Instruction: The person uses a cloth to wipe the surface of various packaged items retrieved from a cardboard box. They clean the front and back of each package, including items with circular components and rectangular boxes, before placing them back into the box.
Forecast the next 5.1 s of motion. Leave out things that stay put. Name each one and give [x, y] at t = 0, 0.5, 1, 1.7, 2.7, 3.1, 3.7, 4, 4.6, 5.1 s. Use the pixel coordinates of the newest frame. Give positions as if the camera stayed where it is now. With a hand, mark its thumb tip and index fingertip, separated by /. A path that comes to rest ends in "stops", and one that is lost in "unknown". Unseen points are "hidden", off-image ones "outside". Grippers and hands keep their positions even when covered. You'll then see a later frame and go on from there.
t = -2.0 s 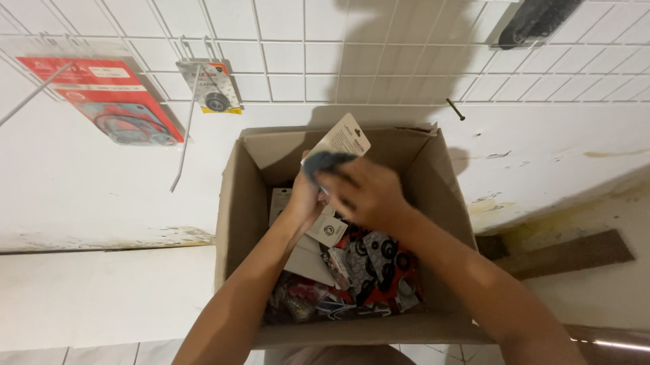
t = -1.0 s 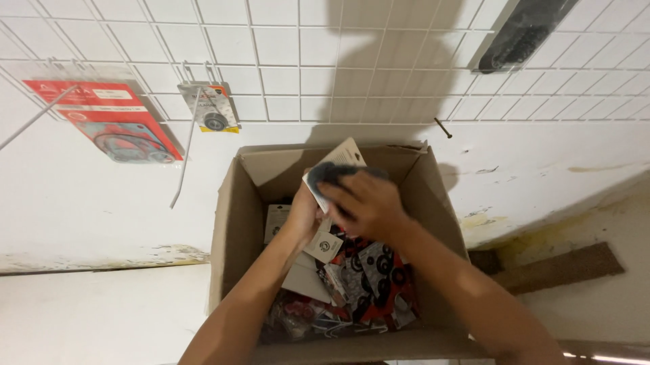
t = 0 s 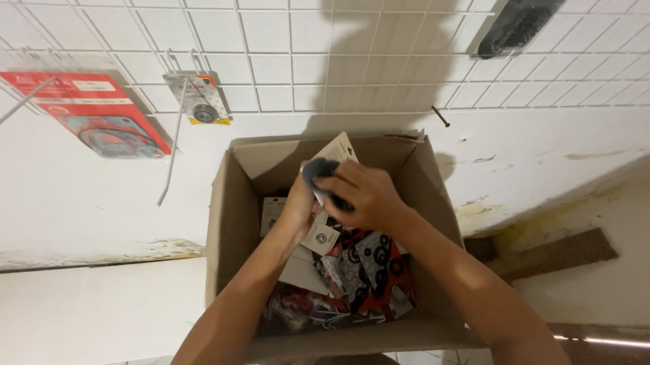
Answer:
dark gray and yellow cloth: [322, 174] [350, 148] [335, 172] [334, 163] [315, 179] [347, 190] [363, 167] [328, 163] [323, 161] [342, 145]
white bearing package with yellow stripe: [331, 162] [326, 172] [323, 164] [326, 170] [325, 160] [336, 159] [317, 155] [330, 160] [330, 161] [322, 169]
left hand: [315, 159]/[327, 161] [317, 164]/[328, 160] [318, 164]/[328, 157] [322, 163]/[330, 150] [323, 159]/[328, 139] [332, 163]/[332, 135] [340, 166]/[312, 152] [345, 186]/[325, 136] [345, 186]/[325, 133] [312, 155]/[313, 136]
right hand: [327, 189]/[326, 175] [339, 170]/[340, 156] [340, 185]/[337, 175] [338, 180]/[335, 168] [324, 196]/[320, 189] [356, 150]/[347, 142] [350, 143]/[376, 123] [342, 168]/[335, 153] [338, 169]/[330, 159] [342, 164]/[342, 151]

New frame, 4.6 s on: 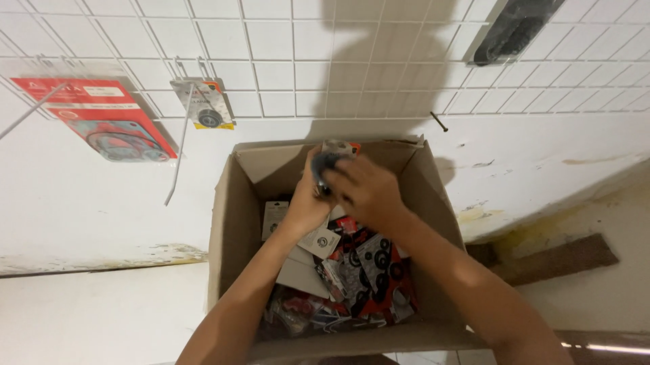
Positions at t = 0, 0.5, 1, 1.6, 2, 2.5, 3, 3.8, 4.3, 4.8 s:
dark gray and yellow cloth: [325, 168] [343, 152] [336, 164] [317, 194] [319, 176] [318, 181] [329, 166] [324, 188] [340, 162] [338, 153]
white bearing package with yellow stripe: [331, 168] [324, 176] [315, 171] [315, 159] [307, 158] [312, 164] [321, 174] [307, 157] [318, 162] [326, 179]
left hand: [346, 193]/[327, 141] [314, 162]/[315, 144] [306, 159]/[307, 143] [301, 154]/[302, 139] [288, 150]/[288, 141] [290, 151]/[295, 142] [293, 146]/[307, 142] [299, 151]/[300, 136] [306, 155]/[308, 143] [290, 150]/[330, 149]
right hand: [339, 176]/[331, 167] [343, 171]/[343, 159] [338, 178]/[340, 169] [316, 205]/[317, 197] [329, 188]/[330, 181] [331, 190]/[328, 185] [342, 176]/[332, 172] [329, 195]/[325, 193] [340, 175]/[337, 167] [342, 166]/[334, 159]

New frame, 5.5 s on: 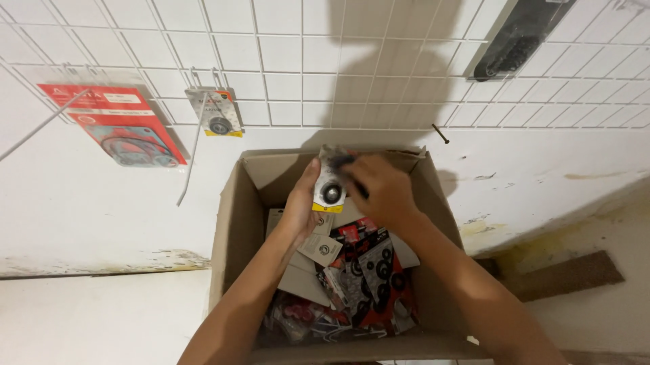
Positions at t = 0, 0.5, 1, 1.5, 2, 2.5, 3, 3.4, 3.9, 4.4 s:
dark gray and yellow cloth: [344, 167] [353, 163] [342, 180] [354, 200] [327, 186] [334, 166] [341, 166] [329, 177] [347, 168] [336, 204]
white bearing package with yellow stripe: [330, 181] [328, 181] [319, 173] [316, 179] [328, 183] [329, 192] [329, 196] [327, 200] [325, 189] [308, 176]
left hand: [315, 158]/[323, 157] [311, 160]/[316, 157] [295, 159]/[309, 153] [294, 163]/[304, 152] [301, 160]/[323, 155] [304, 155]/[334, 155] [303, 153]/[328, 157] [301, 162]/[333, 164] [314, 158]/[312, 158] [277, 163]/[281, 149]
right hand: [346, 180]/[344, 172] [348, 176]/[348, 166] [337, 192]/[337, 178] [343, 203]/[346, 197] [344, 196]/[328, 194] [340, 184]/[332, 181] [345, 179]/[338, 172] [334, 193]/[331, 187] [347, 186]/[346, 177] [324, 208]/[328, 204]

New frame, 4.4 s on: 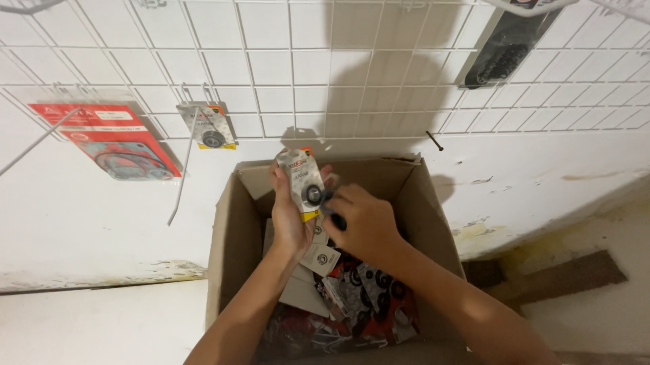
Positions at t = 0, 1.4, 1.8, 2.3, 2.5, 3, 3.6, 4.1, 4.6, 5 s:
dark gray and yellow cloth: [333, 213] [333, 171] [341, 190] [344, 236] [347, 251] [329, 281] stops
white bearing package with yellow stripe: [306, 184] [331, 199] [322, 192] [313, 185] [316, 187] [318, 178] [216, 281] [197, 270] [212, 224] [218, 183]
left hand: [275, 171]/[279, 157] [302, 166]/[323, 163] [308, 165]/[311, 158] [292, 167]/[303, 155] [297, 168]/[311, 159] [312, 161]/[316, 162] [202, 269]/[198, 260] [184, 250]/[184, 244] [198, 211]/[195, 207] [203, 166]/[196, 163]
right hand: [322, 216]/[327, 212] [338, 188]/[329, 185] [337, 192]/[338, 185] [345, 205]/[345, 203] [341, 199]/[335, 200] [332, 169]/[338, 168] [256, 259]/[249, 245] [226, 251]/[220, 236] [237, 210]/[235, 199] [241, 171]/[244, 161]

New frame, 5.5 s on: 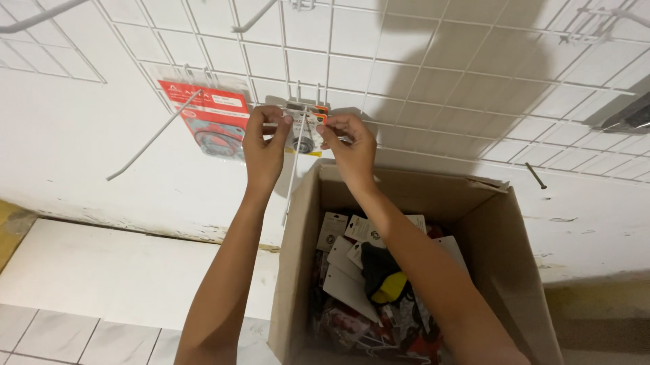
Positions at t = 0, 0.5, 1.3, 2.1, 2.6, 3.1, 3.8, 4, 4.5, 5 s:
dark gray and yellow cloth: [384, 275] [384, 275] [400, 243] [481, 199] [428, 207] [409, 214] [459, 189] [456, 187] [467, 198] [417, 220]
white bearing package with yellow stripe: [305, 132] [313, 125] [336, 116] stops
red and black spring package: hidden hidden hidden [406, 224] [413, 176] [411, 195] [428, 203] [427, 206] [423, 206] [400, 184]
left hand: [289, 114]/[281, 111] [290, 118]/[278, 113] [380, 243]/[380, 239] [404, 230]/[399, 217] [390, 167]/[418, 180] [386, 166]/[410, 170] [434, 181]/[417, 176] [426, 185]/[413, 180] [433, 179]/[427, 171] [386, 162]/[397, 169]
right hand: [318, 127]/[326, 122] [329, 130]/[337, 125] [406, 237]/[407, 215] [528, 177]/[505, 176] [405, 218]/[408, 194] [409, 224]/[407, 208] [441, 190]/[445, 178] [445, 195]/[444, 180] [456, 198]/[453, 186] [415, 230]/[407, 219]

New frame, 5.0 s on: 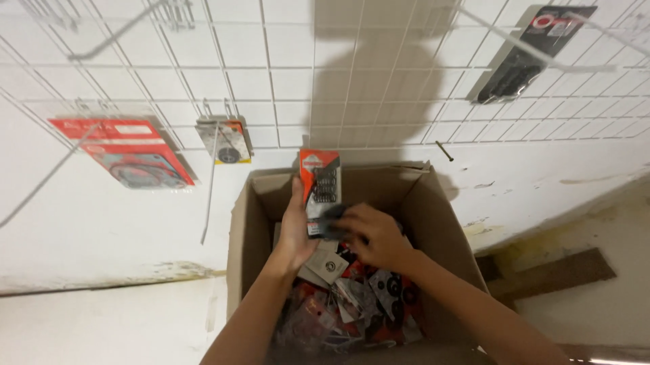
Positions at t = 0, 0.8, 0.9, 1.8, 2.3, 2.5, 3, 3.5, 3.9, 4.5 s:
dark gray and yellow cloth: [335, 222] [325, 222] [345, 209] [326, 217] [323, 232] [335, 217] [344, 213] [343, 225] [383, 194] [358, 207]
red and black spring package: [321, 191] [325, 189] [314, 191] [320, 193] [320, 196] [314, 196] [337, 194] [331, 196] [329, 202] [337, 201]
left hand: [298, 173]/[319, 176] [291, 176]/[339, 178] [284, 172]/[332, 172] [290, 176]/[331, 180] [289, 175]/[331, 179] [289, 177]/[329, 178] [324, 188]/[344, 188] [319, 186]/[325, 181] [321, 182]/[329, 177] [362, 222]/[334, 177]
right hand: [348, 229]/[339, 221] [335, 231]/[333, 216] [343, 225]/[343, 211] [335, 226]/[333, 216] [325, 239]/[327, 231] [333, 227]/[337, 221] [340, 215]/[345, 203] [339, 209]/[343, 205] [400, 163]/[404, 146] [355, 190]/[361, 168]

